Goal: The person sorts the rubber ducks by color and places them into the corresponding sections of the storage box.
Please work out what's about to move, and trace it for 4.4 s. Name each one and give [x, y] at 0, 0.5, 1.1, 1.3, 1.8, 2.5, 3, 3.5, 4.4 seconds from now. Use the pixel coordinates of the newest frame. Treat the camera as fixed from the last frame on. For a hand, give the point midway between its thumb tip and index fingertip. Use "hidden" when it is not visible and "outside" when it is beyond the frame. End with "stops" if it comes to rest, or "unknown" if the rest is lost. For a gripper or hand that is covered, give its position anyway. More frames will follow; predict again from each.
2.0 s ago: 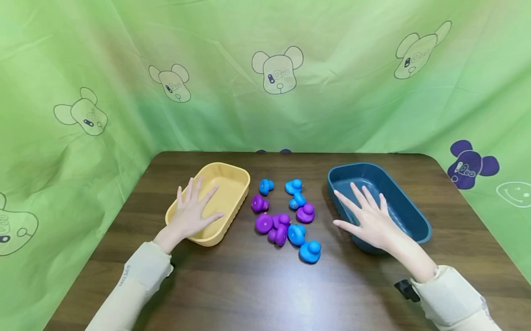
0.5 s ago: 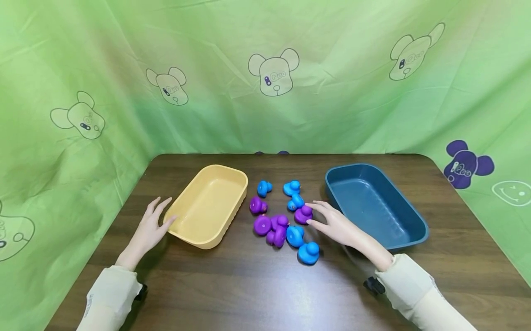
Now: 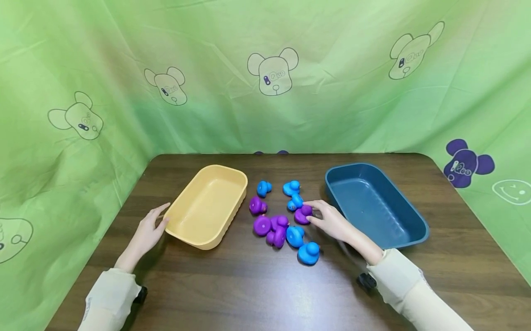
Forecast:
purple rubber duck: [303, 214] [303, 214] [303, 215] [303, 215] [300, 211] [284, 203] [261, 203] [245, 204] [225, 206]
right hand: [320, 210] [321, 210] [319, 210] [320, 209] [316, 205] [298, 197] [277, 197] [260, 198] [240, 200]

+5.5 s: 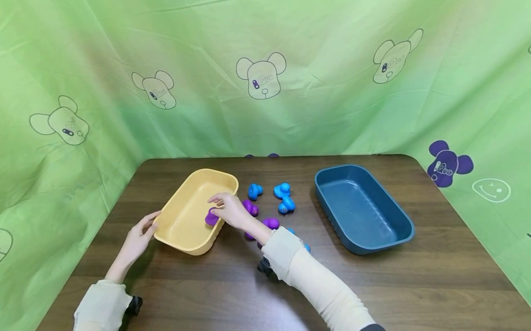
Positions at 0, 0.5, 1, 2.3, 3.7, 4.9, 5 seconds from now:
right hand: [224, 206] [229, 207] [242, 209] [281, 212] [285, 220] stops

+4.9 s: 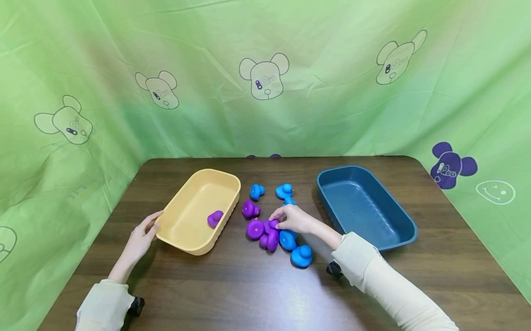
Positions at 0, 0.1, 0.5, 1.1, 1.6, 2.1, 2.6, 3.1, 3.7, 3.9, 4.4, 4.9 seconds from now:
purple rubber duck: [272, 225] [272, 225] [272, 225] [270, 217] [266, 213] [257, 207] [245, 199] [235, 196] [226, 196] stops
right hand: [287, 223] [287, 224] [286, 222] [285, 212] [282, 207] [273, 201] [260, 195] [251, 191] [242, 191] stops

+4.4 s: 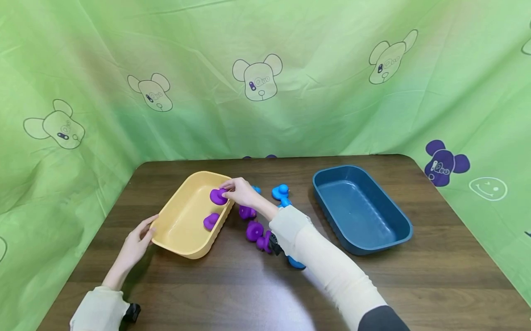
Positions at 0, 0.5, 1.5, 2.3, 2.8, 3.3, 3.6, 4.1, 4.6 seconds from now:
right hand: [235, 191] [236, 191] [247, 192] [257, 204] [259, 206] stops

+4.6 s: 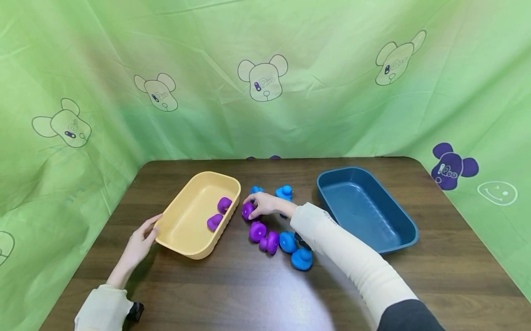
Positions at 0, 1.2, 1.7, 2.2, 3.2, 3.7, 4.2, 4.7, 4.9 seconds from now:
purple rubber duck: [249, 211] [252, 199] [249, 189] [243, 188] [221, 199] [214, 207] [204, 217] [201, 225] [200, 228]
right hand: [261, 211] [263, 198] [260, 189] [254, 187] [232, 199] [224, 207] [217, 218] [212, 226] [211, 229]

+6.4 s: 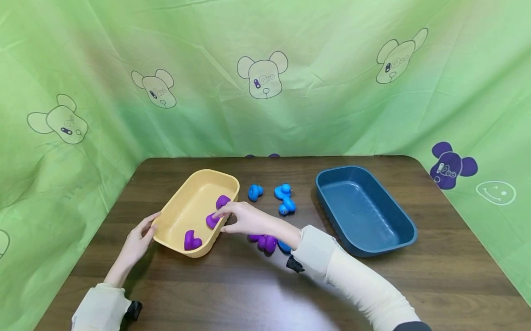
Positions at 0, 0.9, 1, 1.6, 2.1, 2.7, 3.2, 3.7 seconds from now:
right hand: [231, 224] [257, 229] [259, 230] [270, 236] [279, 239] [282, 241] stops

